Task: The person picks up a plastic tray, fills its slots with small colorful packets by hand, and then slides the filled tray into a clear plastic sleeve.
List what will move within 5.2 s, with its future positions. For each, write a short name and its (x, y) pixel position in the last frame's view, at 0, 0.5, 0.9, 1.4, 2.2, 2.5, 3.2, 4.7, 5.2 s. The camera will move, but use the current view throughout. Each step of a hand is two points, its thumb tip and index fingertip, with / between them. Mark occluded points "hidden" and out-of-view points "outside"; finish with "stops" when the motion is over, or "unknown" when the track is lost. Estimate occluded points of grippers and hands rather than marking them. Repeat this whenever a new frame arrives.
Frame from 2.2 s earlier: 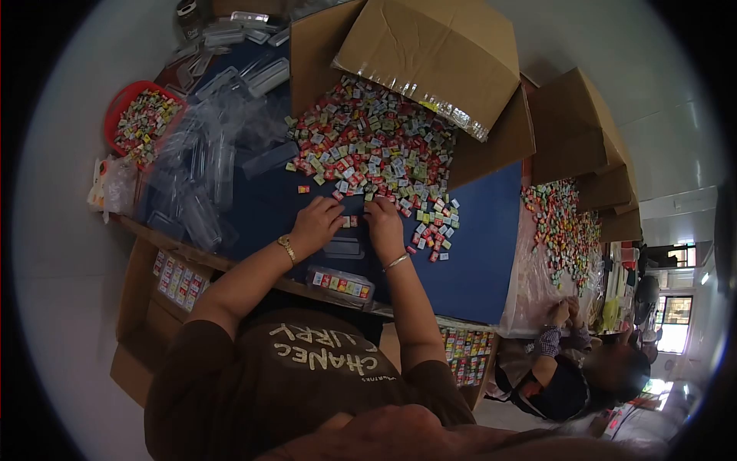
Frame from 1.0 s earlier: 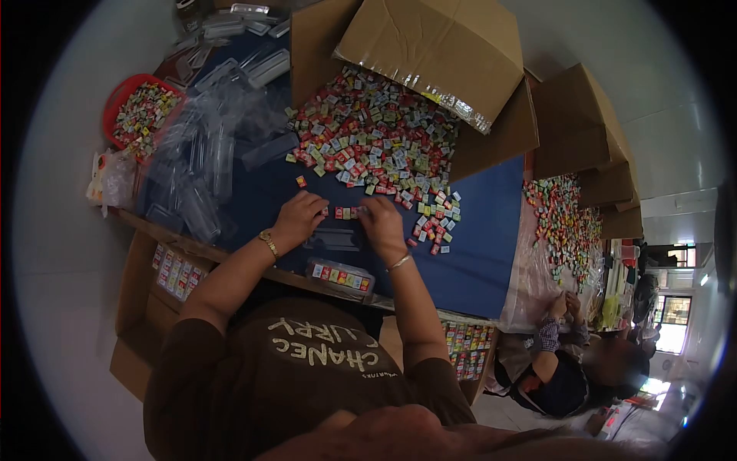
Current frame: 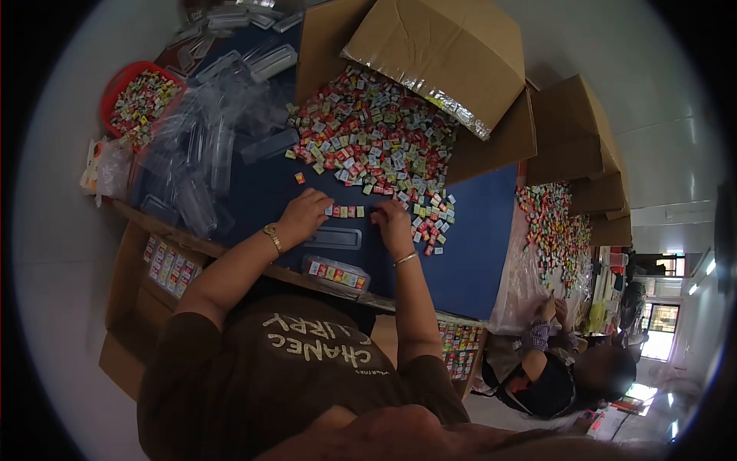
clear plastic tray: (336, 237) (336, 237) (336, 237) (328, 244) (332, 229) (338, 255) (337, 274) stops
clear plastic tray: hidden hidden hidden hidden hidden hidden (217, 144) (340, 236) (340, 236)
row of small colorful packets: (346, 211) (346, 211) (330, 238) (329, 243) (332, 226) (338, 254) (337, 275) stops
left hand: (323, 221)/(331, 202) (329, 220)/(336, 202) (314, 243)/(322, 231) (314, 246)/(320, 240) (312, 235)/(320, 214) (315, 262)/(325, 241) (233, 165)/(223, 146) (329, 211)/(333, 202) (318, 206)/(322, 199)
right hand: (374, 216)/(377, 205) (360, 218)/(359, 201) (349, 243)/(346, 230) (346, 244)/(346, 239) (357, 245)/(352, 221) (364, 271)/(362, 247) (385, 250)/(390, 241) (359, 203)/(359, 183) (345, 213)/(342, 205)

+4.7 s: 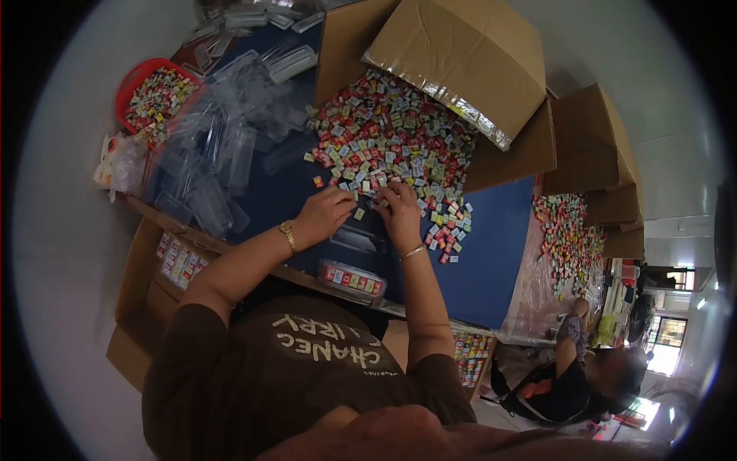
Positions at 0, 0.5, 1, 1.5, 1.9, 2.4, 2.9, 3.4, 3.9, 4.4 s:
left hand: (347, 216)/(351, 207) (336, 210)/(339, 203) (354, 218)/(357, 207) (355, 227)/(360, 218) (334, 207)/(338, 195) (351, 212)/(353, 202) (333, 220)/(337, 206) (340, 229)/(347, 210) (357, 230)/(360, 213) (345, 227)/(349, 214)
right hand: (377, 209)/(377, 189) (362, 218)/(360, 211) (383, 211)/(385, 202) (371, 227)/(380, 218) (381, 210)/(385, 200) (380, 206)/(385, 198) (394, 227)/(392, 216) (377, 233)/(379, 215) (368, 211)/(368, 197) (360, 226)/(363, 211)

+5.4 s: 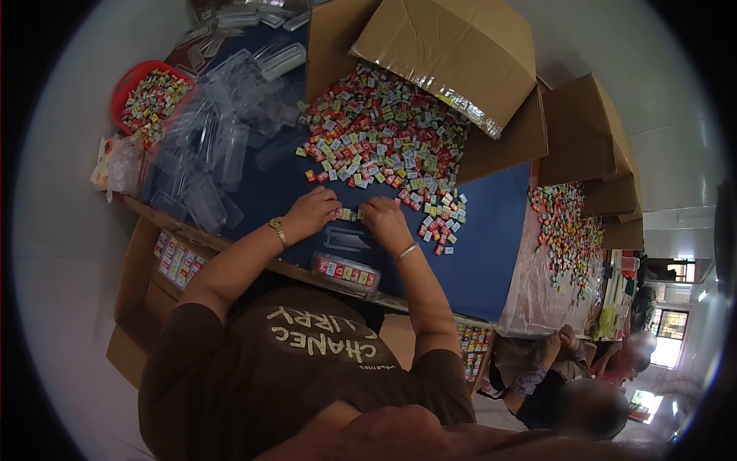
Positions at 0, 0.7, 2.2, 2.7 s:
clear plastic tray: (348, 239) (352, 243) (346, 276) (350, 274)
row of small colorful packets: (349, 214) (351, 241) (346, 275) (349, 271)
left hand: (333, 220)/(338, 208) (334, 243)/(338, 234) (328, 287)/(342, 256) (330, 279)/(344, 256)
right hand: (366, 221)/(362, 208) (372, 248)/(376, 243) (356, 295)/(360, 265) (360, 288)/(360, 254)

